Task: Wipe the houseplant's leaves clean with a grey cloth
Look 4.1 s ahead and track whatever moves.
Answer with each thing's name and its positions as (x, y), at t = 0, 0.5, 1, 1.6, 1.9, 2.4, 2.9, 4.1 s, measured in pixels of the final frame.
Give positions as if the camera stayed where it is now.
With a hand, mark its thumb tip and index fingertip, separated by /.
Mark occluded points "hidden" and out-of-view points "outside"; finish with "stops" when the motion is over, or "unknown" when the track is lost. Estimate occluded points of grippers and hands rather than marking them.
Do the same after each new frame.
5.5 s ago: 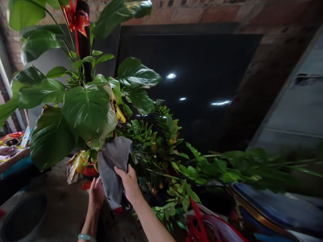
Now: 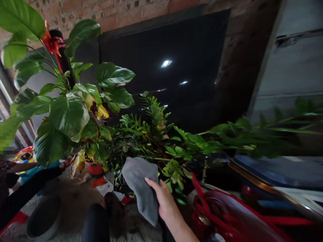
grey cloth: (141, 185) (137, 180) (151, 183) (152, 165) (142, 201) (137, 199) (132, 204) (149, 171)
right hand: (146, 180)/(145, 178) (144, 179)/(143, 176) (155, 182)/(153, 180) (158, 168)/(157, 167) (148, 193)/(146, 192) (142, 186)/(140, 188) (138, 194)/(136, 192) (152, 172)/(154, 171)

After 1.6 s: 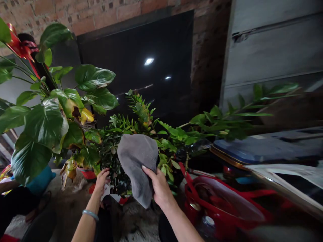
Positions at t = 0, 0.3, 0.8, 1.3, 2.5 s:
grey cloth: (138, 165) (132, 202) (127, 201) (122, 207) (136, 170)
left hand: (108, 171)/(110, 169) (118, 181)/(115, 175) (112, 182)/(113, 179) (106, 179)/(113, 178) (103, 178)/(111, 178)
right hand: (142, 167)/(143, 165) (136, 193)/(135, 192) (130, 187)/(130, 188) (127, 196)/(126, 194) (139, 171)/(141, 169)

